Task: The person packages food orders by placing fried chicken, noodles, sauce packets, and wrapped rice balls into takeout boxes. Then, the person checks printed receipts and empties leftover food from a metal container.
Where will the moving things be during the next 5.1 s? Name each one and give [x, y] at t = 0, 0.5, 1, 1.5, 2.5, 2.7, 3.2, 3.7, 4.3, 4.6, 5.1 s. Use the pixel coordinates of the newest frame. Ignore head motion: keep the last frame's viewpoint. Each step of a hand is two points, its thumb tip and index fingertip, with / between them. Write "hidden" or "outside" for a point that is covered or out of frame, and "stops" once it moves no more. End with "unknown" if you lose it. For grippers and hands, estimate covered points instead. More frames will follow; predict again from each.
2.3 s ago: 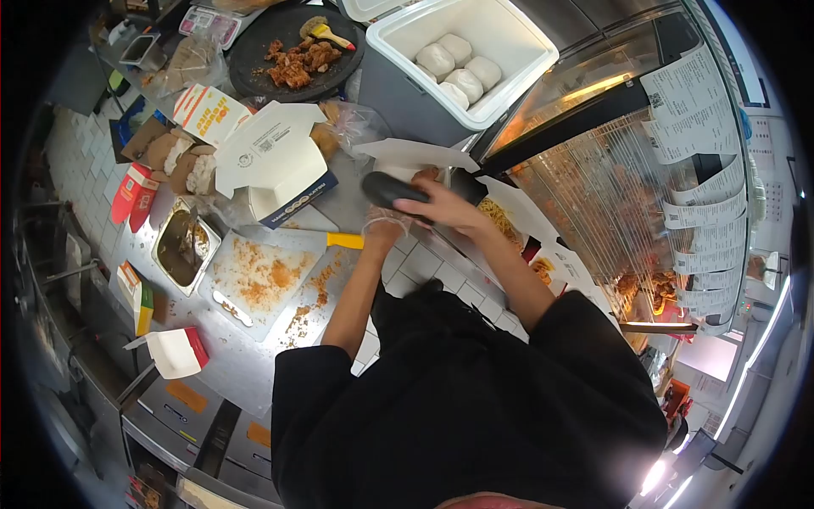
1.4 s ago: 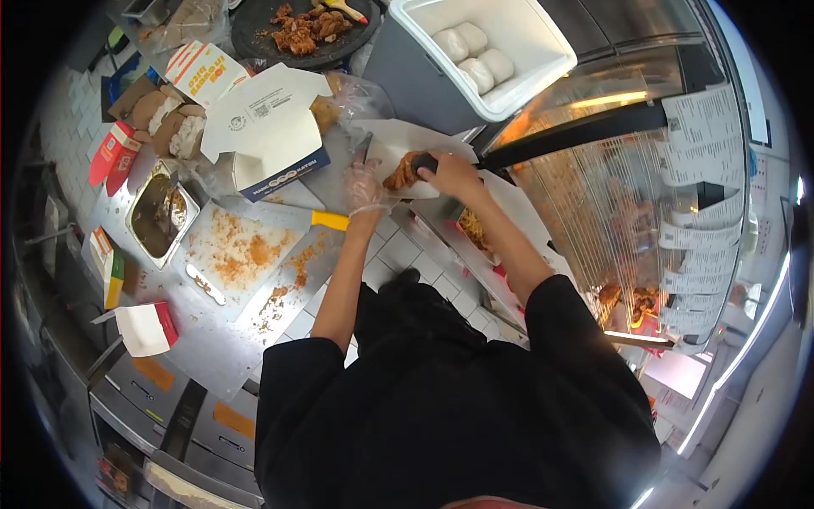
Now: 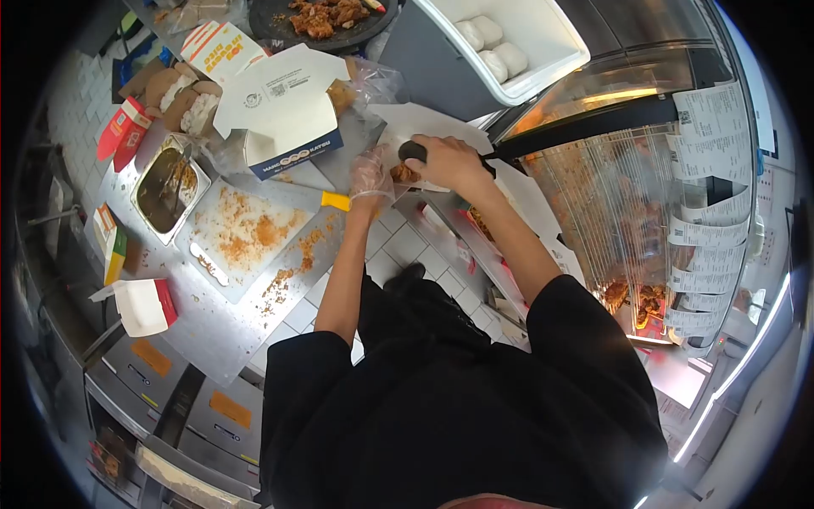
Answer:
small black bowl: [415, 153] [488, 188] [554, 255] [533, 238] [518, 233] [508, 238] [536, 240] [378, 67] [433, 53] hidden hidden
white takeout box with chopped chicken: [407, 169] [419, 158] [419, 158] [419, 158] [419, 158] [419, 158] [419, 158] [419, 158] [419, 158] [424, 150] [451, 175]
left hand: [387, 165]/[387, 148] [398, 170]/[393, 156] [520, 241]/[519, 228] [512, 236]/[509, 221] [503, 223]/[507, 220] [506, 222]/[510, 217] [499, 216]/[502, 211] [355, 260]/[356, 262] [374, 260]/[370, 259] [432, 180]/[423, 162] [515, 216]/[505, 200]
right hand: [411, 166]/[419, 143] [496, 199]/[505, 174] [552, 257]/[562, 243] [534, 238]/[542, 229] [520, 222]/[520, 218] [507, 229]/[515, 221] [538, 232]/[543, 225] [379, 87]/[389, 55] [400, 140]/[396, 118] [497, 319]/[494, 324] [543, 325]/[538, 321]

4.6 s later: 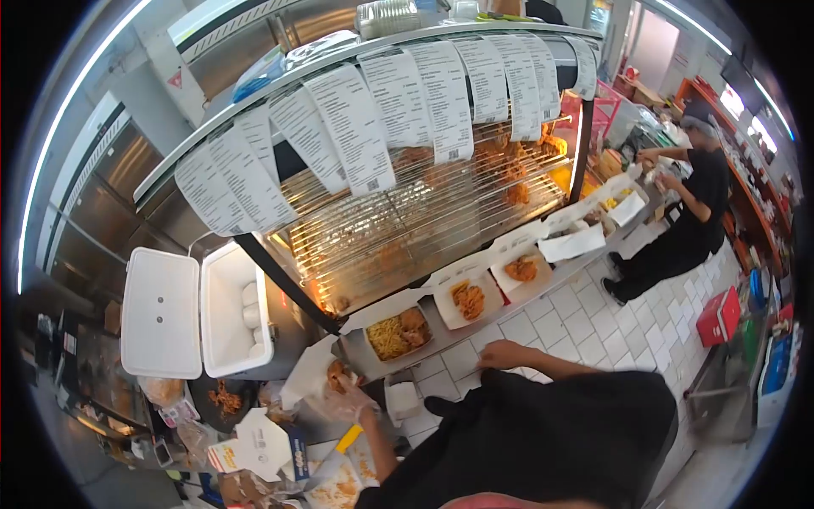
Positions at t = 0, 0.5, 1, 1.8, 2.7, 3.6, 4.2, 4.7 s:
white takeout box with chopped chicken: [326, 378] [335, 379] [331, 377] [351, 357] [360, 352] stops
left hand: [344, 385]/[329, 386] [385, 330]/[372, 333] [359, 367]/[355, 370] [377, 347]/[372, 351] [414, 393]/[432, 395] [459, 369]/[457, 377] [538, 325]/[534, 334] [582, 321]/[572, 324]
right hand: [479, 367]/[490, 363] [508, 313]/[506, 315] [478, 256]/[473, 257] [525, 296]/[521, 298] [513, 318]/[506, 318] [574, 266]/[568, 274] [607, 272]/[610, 284] [675, 334]/[670, 337]

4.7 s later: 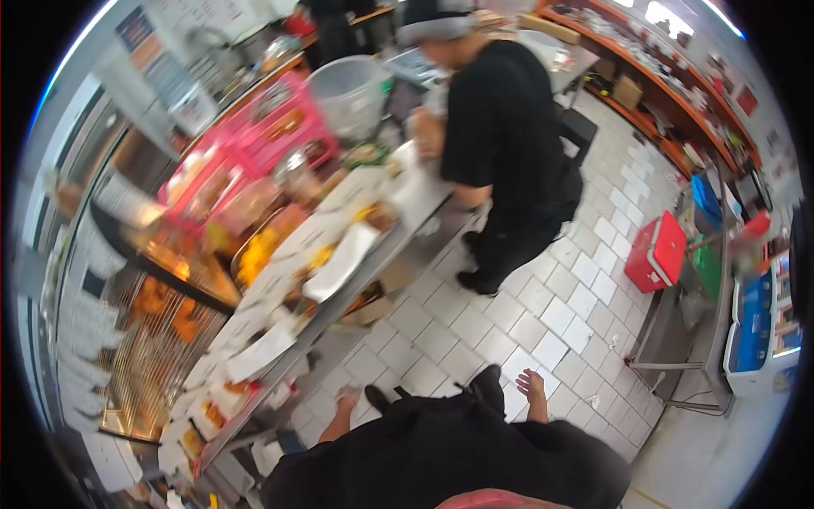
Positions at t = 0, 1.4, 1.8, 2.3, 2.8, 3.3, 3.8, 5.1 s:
left hand: [360, 390]/[355, 391] [553, 161]/[553, 169] [610, 158]/[613, 164] [621, 150]/[623, 155] [622, 145]/[624, 148] [620, 148]/[621, 150] [575, 82]/[576, 87] [545, 39]/[543, 40]
right hand: [526, 369]/[524, 371] [520, 37]/[518, 34] [502, 35]/[499, 35] [503, 38]/[499, 37] [509, 39]/[506, 38] [516, 46]/[515, 45] [530, 49]/[528, 45] [546, 43]/[545, 43]

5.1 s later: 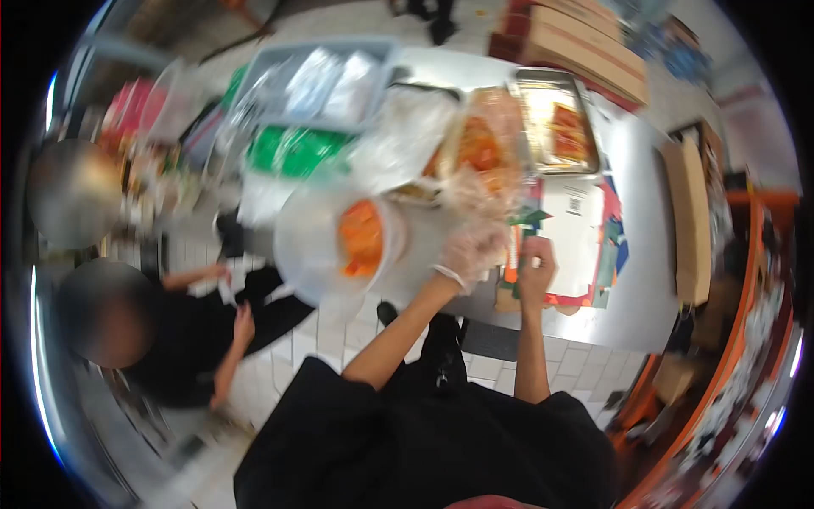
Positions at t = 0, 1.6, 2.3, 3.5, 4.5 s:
orange sauce packet: hidden [343, 243] hidden [138, 245] [115, 228]
left hand: [500, 242]/[497, 234] [273, 408]/[275, 407] [223, 392]/[227, 393] [114, 262]/[116, 264] [125, 230]/[126, 231]
right hand: [524, 243]/[526, 241] [345, 242]/[351, 230] [217, 344]/[223, 341] [137, 247]/[141, 248] [115, 229]/[116, 228]

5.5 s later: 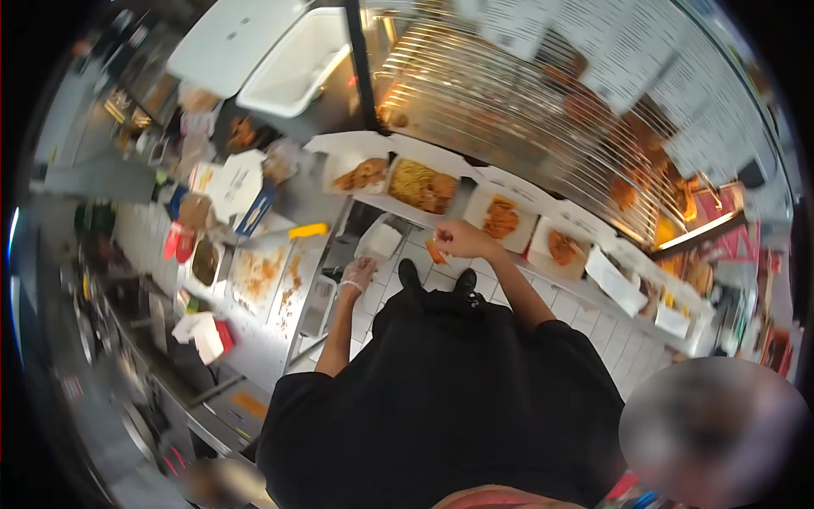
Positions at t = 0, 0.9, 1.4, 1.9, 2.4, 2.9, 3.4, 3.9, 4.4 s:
white takeout box with chopped chicken: [357, 173] [356, 169] [352, 171] [347, 171] [353, 172] [341, 169] [351, 177] [378, 174] [387, 182]
orange sauce packet: [436, 251] [398, 246] [363, 221] [362, 199] [361, 178] hidden hidden hidden hidden
wrapped white rice ball: hidden hidden hidden hidden [339, 68] [302, 66] [356, 173] hidden hidden
left hand: [374, 262]/[374, 264] [357, 179]/[352, 164] [333, 176]/[321, 176] [352, 177]/[344, 170] [353, 175]/[342, 168] [366, 179]/[343, 157] [376, 185]/[362, 170] [403, 196]/[390, 185] [396, 183]/[389, 175]
right hand: [434, 241]/[439, 242] [387, 249]/[392, 246] [356, 211]/[361, 213] [327, 192]/[329, 192] [315, 88]/[317, 74] [261, 95]/[260, 70] [340, 171]/[328, 165] [349, 180]/[344, 172] [454, 273]/[452, 266]

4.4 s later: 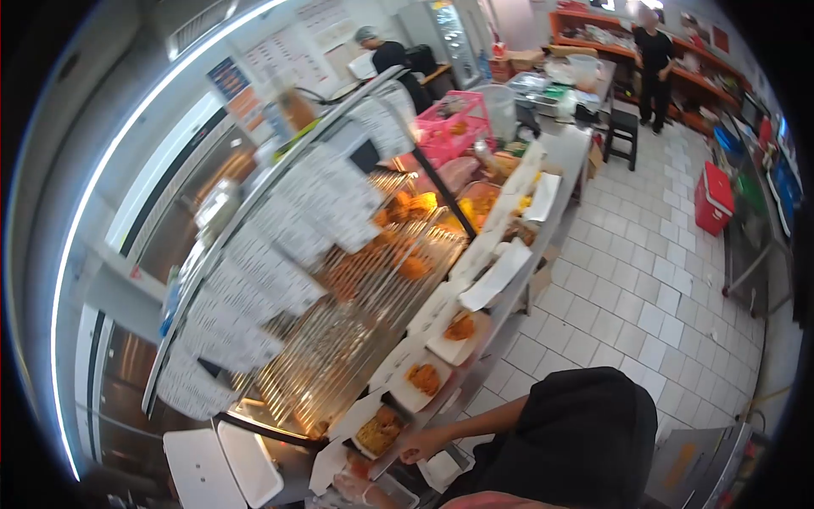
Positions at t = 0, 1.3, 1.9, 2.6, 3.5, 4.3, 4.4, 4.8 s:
white takeout box with chopped chicken: [348, 472] [355, 464] [366, 451] [376, 440] stops
takeout box with noodles: [379, 429] [379, 429] [405, 409] stops
red and white box with fried chicken: [422, 378] [422, 378] [422, 378] [444, 359] stops
left hand: [348, 469]/[342, 469] [348, 492]/[349, 499] [355, 467]/[358, 469] [354, 452]/[360, 456] [352, 449]/[358, 456] [352, 448]/[356, 452] stops
right hand: [408, 465]/[406, 463] [460, 428]/[462, 429] [419, 408]/[424, 402] [455, 361]/[477, 347] [514, 267]/[520, 265] [353, 227]/[356, 223] [338, 225]/[341, 219] [324, 207]/[327, 202]

